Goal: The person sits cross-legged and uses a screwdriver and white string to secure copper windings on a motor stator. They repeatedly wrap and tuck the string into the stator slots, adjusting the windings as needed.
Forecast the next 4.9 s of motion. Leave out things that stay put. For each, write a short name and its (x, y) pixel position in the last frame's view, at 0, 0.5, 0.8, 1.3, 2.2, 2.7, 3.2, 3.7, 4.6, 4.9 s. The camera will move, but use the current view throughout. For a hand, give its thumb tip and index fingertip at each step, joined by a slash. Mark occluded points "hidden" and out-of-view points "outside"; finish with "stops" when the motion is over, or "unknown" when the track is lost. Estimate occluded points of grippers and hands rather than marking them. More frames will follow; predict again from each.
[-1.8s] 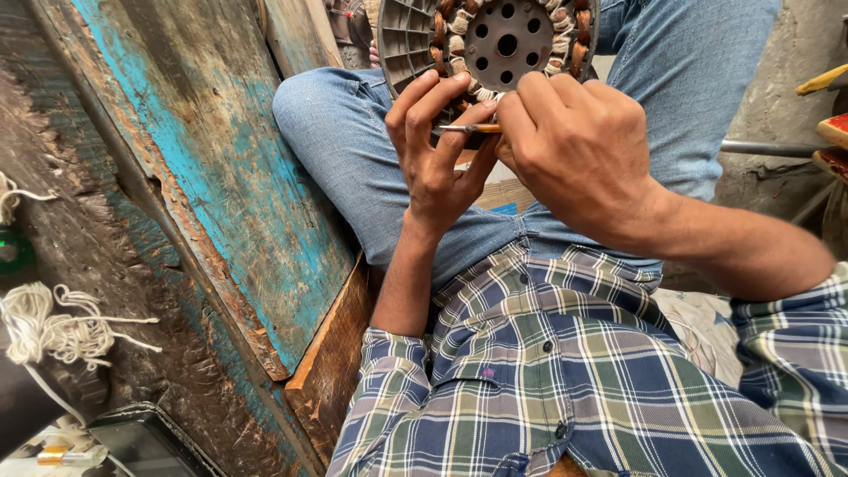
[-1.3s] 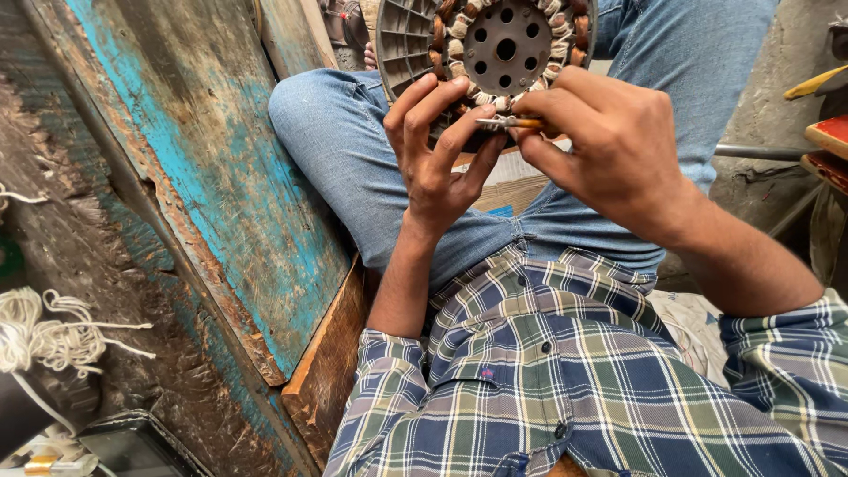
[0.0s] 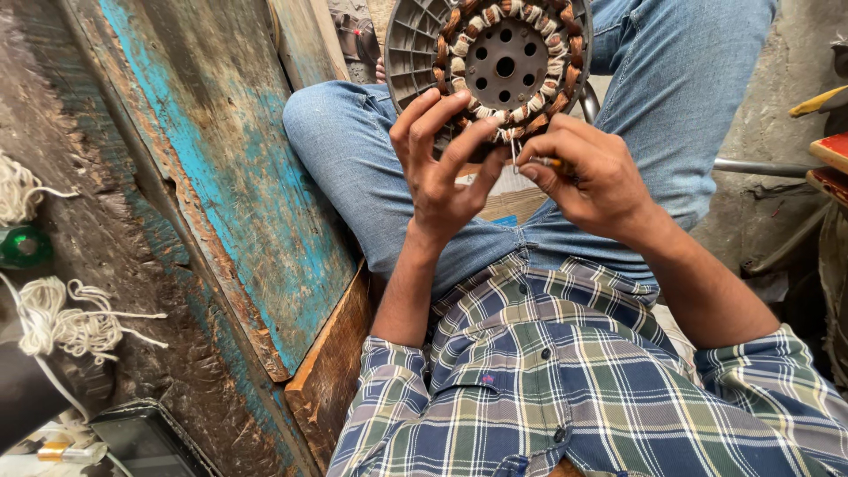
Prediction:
yellow-handled screwdriver: (556, 163) (538, 182) (550, 192) (572, 171) (582, 249) (597, 165) (583, 177) (521, 168) (521, 174) (599, 211)
white binding string: (514, 150) (500, 149) (499, 160) (518, 158) (525, 188) (554, 202) (608, 219) (499, 132) (489, 133) (542, 167)
left hand: (509, 149)/(498, 125) (519, 173)/(501, 163) (499, 171)/(478, 161) (534, 185)/(525, 178) (521, 185)/(532, 174) (597, 300)/(602, 282) (487, 172)/(469, 160) (506, 155)/(490, 123) (519, 227)/(515, 220) (532, 195)/(528, 179)
right hand: (520, 173)/(524, 161) (514, 185)/(512, 151) (510, 175)/(520, 162) (526, 164)/(524, 151) (557, 266)/(554, 256) (561, 183)/(550, 166) (538, 163)/(542, 137) (511, 140)/(516, 128) (520, 146)/(502, 131) (566, 210)/(567, 206)

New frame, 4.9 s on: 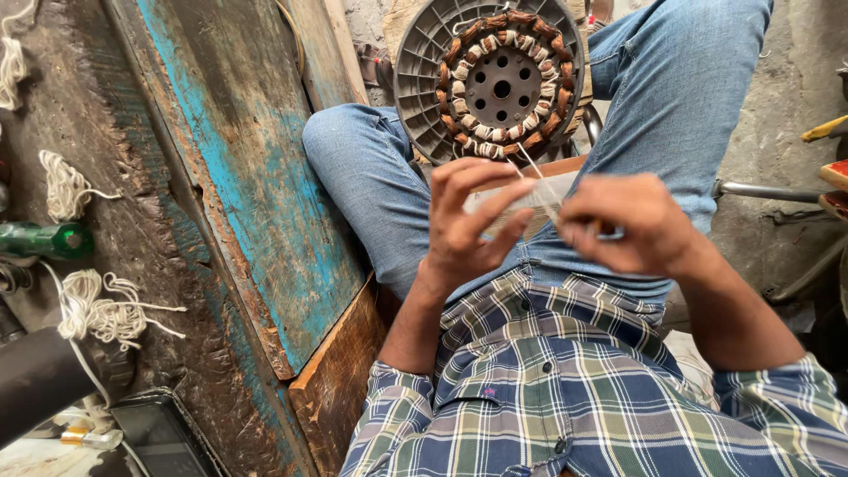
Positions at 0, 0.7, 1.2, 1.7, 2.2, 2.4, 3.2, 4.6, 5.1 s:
copper-wound motor stator: (502, 89) (502, 89) (505, 90) (503, 92) (504, 92) (506, 91) (505, 91) (506, 92) (496, 119)
yellow-handled screwdriver: (596, 228) (780, 144) (597, 181) (578, 176) (572, 159) (568, 157) (586, 170) (523, 174) (564, 184)
white binding string: (541, 186) (555, 168) (505, 148) (505, 156) (509, 157) (513, 158) hidden (500, 153) (527, 170)
left hand: (531, 212)/(526, 195) (531, 213)/(532, 194) (498, 172)/(510, 149) (503, 166)/(495, 148) (508, 166)/(501, 148) (511, 168)/(503, 146) (508, 162)/(503, 147) (508, 170)/(492, 124) (542, 179)/(510, 154)
right hand: (565, 227)/(566, 223) (711, 146)/(731, 120) (570, 192)/(580, 165) (563, 181)/(564, 161) (556, 179)/(544, 158) (570, 173)/(549, 158) (561, 179)/(566, 153) (517, 164)/(527, 146) (544, 169)/(550, 148)

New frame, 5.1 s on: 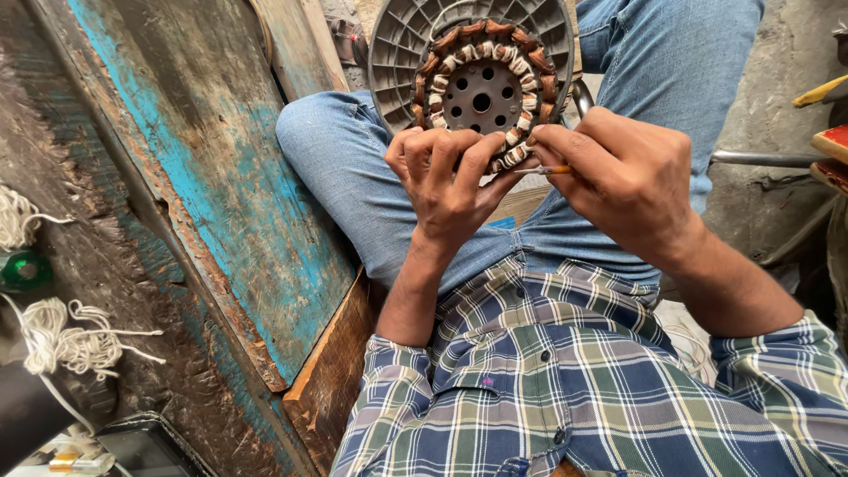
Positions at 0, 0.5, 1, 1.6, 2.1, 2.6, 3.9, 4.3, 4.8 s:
yellow-handled screwdriver: (556, 170) (530, 188) (609, 123) (540, 152) (595, 132) (574, 156) (608, 136) (532, 144) (601, 151)
white binding string: (517, 156) (514, 158) (525, 151) (510, 158) (540, 135) (528, 142) (552, 104) (541, 101) (545, 125)
right hand: (535, 155)/(541, 132) (529, 160)/(541, 141) (562, 106)/(586, 107) (537, 146)/(541, 125) (553, 120)/(569, 117) (548, 134)/(544, 118) (566, 125)/(580, 104) (540, 143)/(564, 122) (558, 147)/(570, 117)

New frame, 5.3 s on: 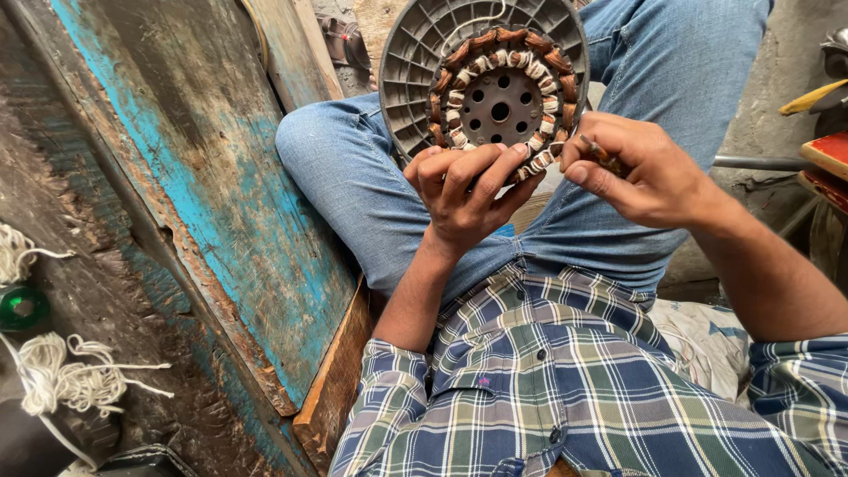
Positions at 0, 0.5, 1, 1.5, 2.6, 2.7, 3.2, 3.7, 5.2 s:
yellow-handled screwdriver: (603, 156) (612, 131) (613, 134) (575, 156) (560, 124) (608, 96) (582, 150) (653, 169) (834, 109)
white binding string: (551, 151) (551, 155) (548, 156) (539, 161) (548, 147) (570, 124) (548, 150) (574, 159) (677, 84)
left hand: (541, 169)/(521, 149) (543, 166)/(521, 146) (540, 170)/(518, 151) (536, 167)/(517, 149) (542, 164)/(523, 143) (539, 165)/(522, 143) (537, 166)/(520, 145) (557, 174)/(546, 144) (540, 146)/(546, 132)
right hand: (560, 184)/(567, 169) (560, 160)/(583, 152) (568, 175)/(562, 147) (557, 164)/(556, 137) (566, 138)/(605, 120) (597, 101)/(619, 96) (583, 131)/(572, 123) (610, 190)/(599, 180) (804, 60)/(799, 38)

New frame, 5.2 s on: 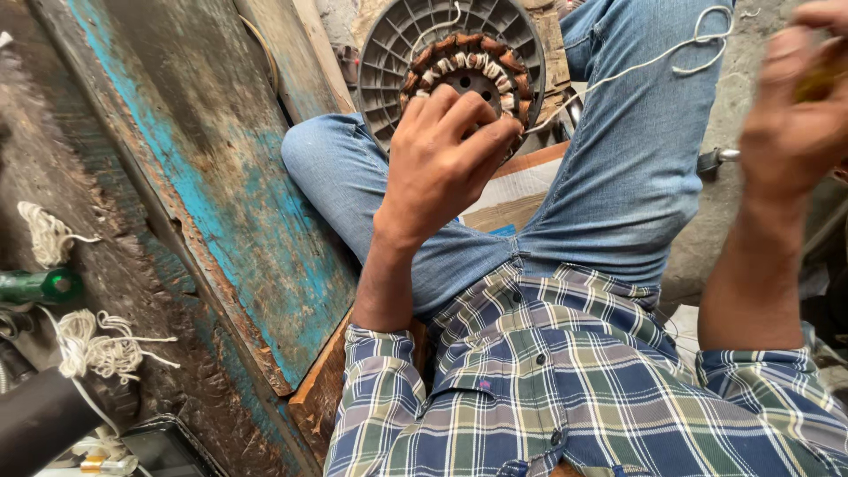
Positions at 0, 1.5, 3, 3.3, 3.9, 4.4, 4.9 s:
yellow-handled screwdriver: (819, 82) (566, 138) (565, 146) (752, 129) (630, 148) (544, 162) (542, 145)
white binding string: (636, 68) (638, 69) (389, 130) (617, 154) (617, 98) stops
left hand: (515, 138)/(517, 124) (513, 132)/(509, 109) (182, 52)/(194, 12) (170, 113)/(205, 72) (513, 161)/(501, 135) (516, 159)/(495, 164) (523, 160)/(499, 143)
right hand: (779, 37)/(773, 16) (519, 143)/(524, 126) (535, 164)/(545, 166) (716, 157)/(712, 170) (565, 177)/(562, 142) (554, 186)/(552, 163) (568, 177)/(556, 148)

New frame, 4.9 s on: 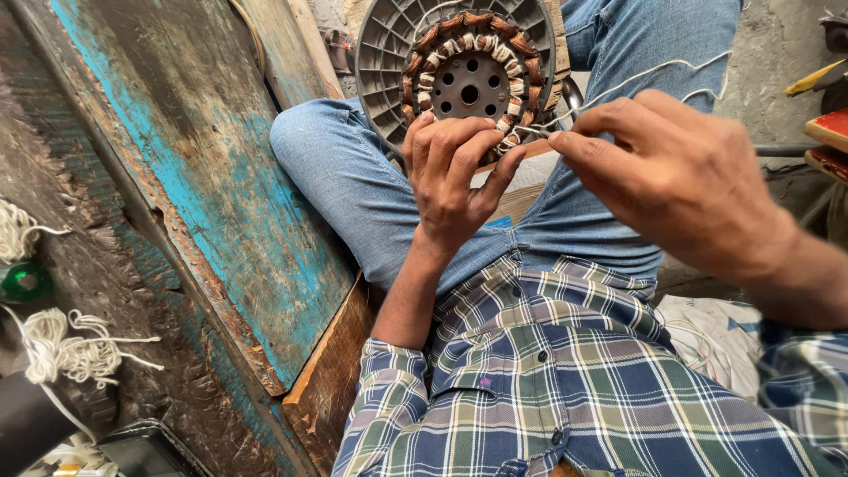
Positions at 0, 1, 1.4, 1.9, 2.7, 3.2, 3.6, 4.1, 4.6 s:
yellow-handled screwdriver: (546, 134) (548, 119) (557, 142) (595, 152) (586, 139) (577, 143) (570, 138) (581, 146) (581, 139)
right hand: (572, 166)/(560, 137) (571, 117)/(569, 97) (585, 150)/(570, 129) (574, 167)/(554, 141) (571, 141)/(571, 116) (582, 152)/(561, 125) (579, 149)/(560, 121) (560, 142)/(541, 128) (567, 145)/(546, 136)

